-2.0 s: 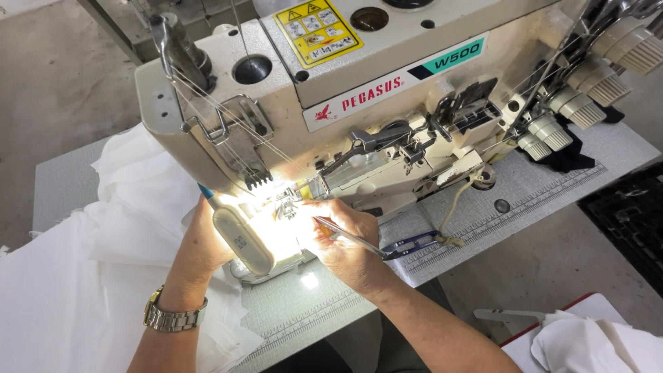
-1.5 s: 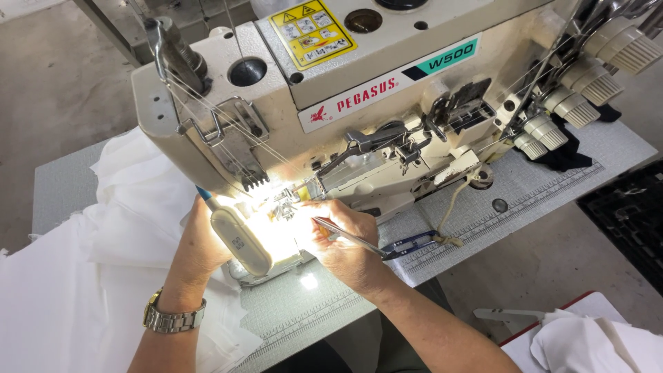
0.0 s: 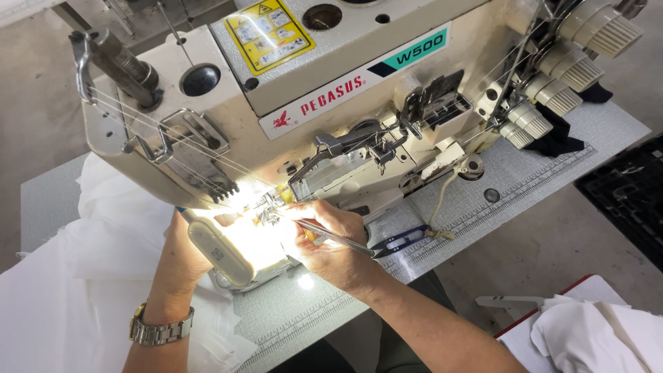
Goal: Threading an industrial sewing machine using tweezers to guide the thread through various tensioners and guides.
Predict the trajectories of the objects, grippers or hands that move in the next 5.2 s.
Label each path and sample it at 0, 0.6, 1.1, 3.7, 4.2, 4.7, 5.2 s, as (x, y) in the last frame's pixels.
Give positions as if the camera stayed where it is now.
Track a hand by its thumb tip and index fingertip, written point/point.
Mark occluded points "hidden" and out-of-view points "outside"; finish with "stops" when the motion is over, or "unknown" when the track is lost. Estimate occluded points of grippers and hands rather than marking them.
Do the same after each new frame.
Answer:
metal tweezers: (334, 236) (336, 235) (369, 250) outside outside (662, 107) (643, 75)
plain black fabric scrap: (555, 139) (555, 139) (555, 139) (647, 28) (590, 12) (605, 91) (564, 135)
left hand: (234, 219)/(230, 210) (170, 183)/(157, 171) (162, 212)/(160, 208) unknown
right hand: (291, 220)/(292, 214) (295, 224)/(290, 209) (326, 236)/(327, 226) outside outside (640, 110)/(617, 97) (607, 101)/(622, 80)

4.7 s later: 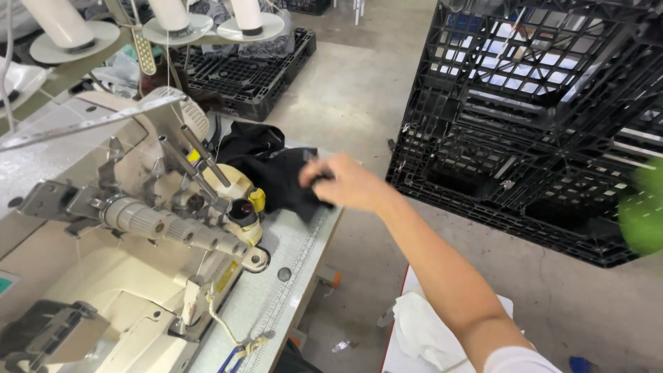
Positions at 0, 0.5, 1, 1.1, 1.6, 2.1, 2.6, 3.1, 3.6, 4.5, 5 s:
metal tweezers: (323, 176) (316, 149) (351, 108) (363, 93) (304, 166) (309, 194) (316, 232) (325, 286) outside outside outside
plain black fabric scrap: (285, 181) (297, 209) (303, 183) (316, 169) (313, 220) (307, 217) (267, 169) (279, 209) stops
black fabric scrap with white stitching: (252, 138) (252, 138) (252, 138) (252, 138) (252, 138) (250, 137) (392, 154) outside outside outside outside
left hand: (307, 346)/(300, 321) (316, 268)/(308, 260) (309, 280)/(309, 273) (308, 279)/(317, 255) (322, 237)/(296, 209) (314, 261)/(318, 218) (313, 204)/(297, 169) (287, 360)/outside outside outside outside
right hand: (313, 184)/(297, 179) (305, 176)/(312, 153) (334, 108)/(332, 100) (346, 88)/(343, 83) (302, 182)/(289, 177) (286, 124)/(289, 132) (376, 102)/(380, 115) (327, 320)/(336, 316) outside outside outside

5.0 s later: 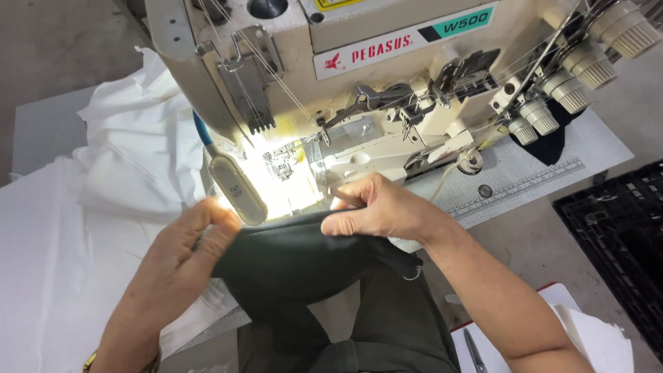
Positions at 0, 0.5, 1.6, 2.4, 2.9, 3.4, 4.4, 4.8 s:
metal tweezers: (350, 198) (356, 241) (373, 239) (362, 206) (349, 204) (328, 211) (317, 306) (312, 350)
black fabric scrap with white stitching: (295, 259) (294, 264) (293, 254) (292, 215) (279, 225) (263, 224) (234, 295) (247, 271)
left hand: (230, 225)/(242, 239) (260, 246)/(262, 246) (237, 224)/(249, 223) (216, 161)/(177, 170) (149, 96)/(112, 94) (124, 98)/(93, 99) (128, 251)/(138, 263) (167, 281)/(175, 265)
right hand: (324, 229)/(363, 223) (331, 242)/(326, 249) (342, 249)/(377, 254) (327, 212)/(377, 209) (315, 214)/(364, 212) (294, 223)/(342, 225) (363, 244)/(394, 240) (315, 304)/(306, 302)

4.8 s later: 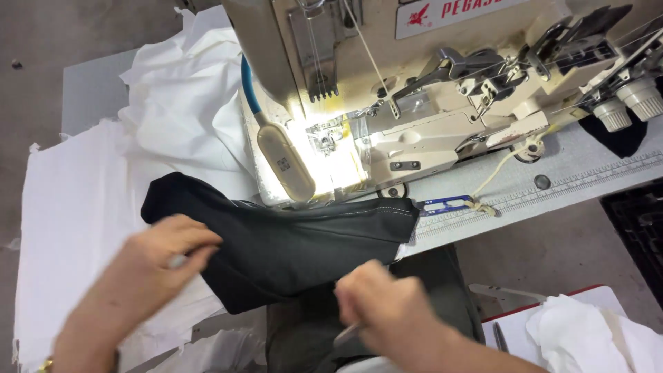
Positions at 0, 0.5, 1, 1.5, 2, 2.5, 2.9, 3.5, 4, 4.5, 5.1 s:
metal tweezers: (349, 333) (326, 274) (384, 263) (403, 238) (434, 221) (387, 215) (383, 229) (372, 244) (375, 239) stops
black fabric scrap with white stitching: (285, 247) (287, 247) (281, 267) (305, 248) (337, 214) (331, 207) (320, 217) (311, 214) (313, 206) (309, 213) (311, 213)
small gooseneck sewing lamp: (285, 163) (285, 163) (285, 163) (285, 163) (285, 163) (285, 163) (285, 163) (261, 153) (259, 144) stops
left hand: (207, 249)/(215, 235) (225, 233)/(223, 235) (202, 249)/(205, 245) (260, 204)/(254, 217) (268, 152)/(262, 128) (247, 83)/(246, 90) (229, 136)/(262, 168) (261, 116)/(237, 103) (231, 197)/(160, 112) (299, 237)/(244, 139) (292, 249)/(223, 153)
right hand: (354, 287)/(346, 284) (332, 263)/(339, 263) (366, 269)/(368, 271) (370, 258)/(375, 265) (395, 226)/(439, 234) (353, 225)/(396, 224) (346, 247)/(393, 241) (339, 249)/(377, 257) (339, 245)/(369, 256) (340, 245)/(385, 248) (341, 247)/(387, 249)

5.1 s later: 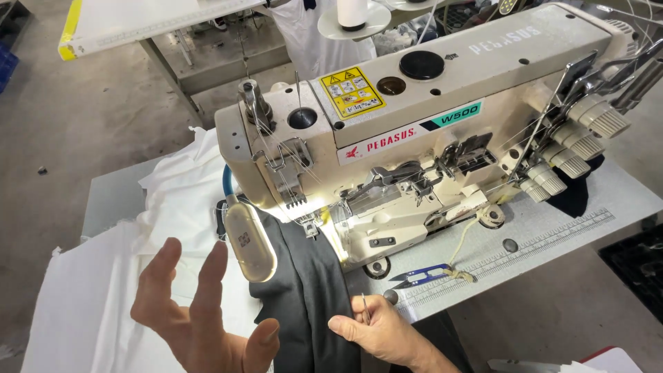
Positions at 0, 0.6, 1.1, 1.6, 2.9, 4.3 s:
metal tweezers: (365, 313) (366, 315) (366, 313) (366, 314) (360, 330) (352, 315)
black fabric scrap with white stitching: (302, 290) (306, 291) (305, 289) (305, 294) (305, 305) (295, 290)
left hand: (273, 322)/(223, 250) (281, 306)/(238, 242) (260, 308)/(231, 240) (189, 235)/(218, 206) (297, 267)/(292, 226) (288, 230)/(281, 219)
right hand: (332, 321)/(374, 320) (330, 321)/(361, 333) (333, 321)/(375, 319) (333, 323)/(375, 321) (325, 336)/(329, 339) (317, 309)/(308, 304)

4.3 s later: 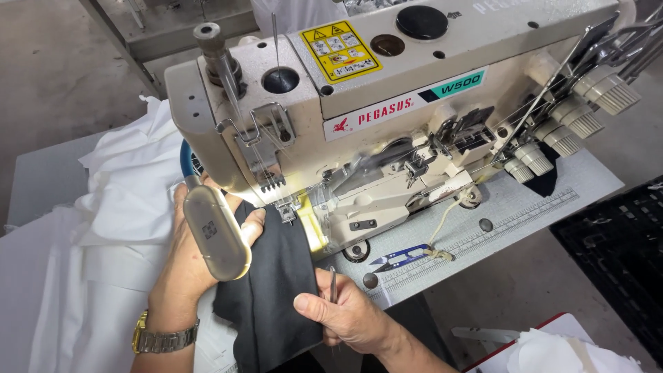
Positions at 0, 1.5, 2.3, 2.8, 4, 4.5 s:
metal tweezers: (334, 303) (337, 287) (328, 258) (352, 285) (363, 283) (325, 283)
black fabric scrap with white stitching: (271, 280) (241, 267) (261, 234) (260, 228) (143, 304) (251, 358)
blue thread snips: (400, 258) (400, 258) (400, 258) (400, 258) (341, 251) (306, 252)
left hand: (262, 214)/(253, 201) (235, 252)/(202, 310) (211, 133)/(192, 111) (208, 107)/(187, 109) outside outside
right hand: (297, 298)/(285, 292) (299, 280)/(326, 294) (292, 240)/(307, 286) (335, 283)/(338, 289) (346, 267)/(356, 255) (300, 259)/(328, 253)

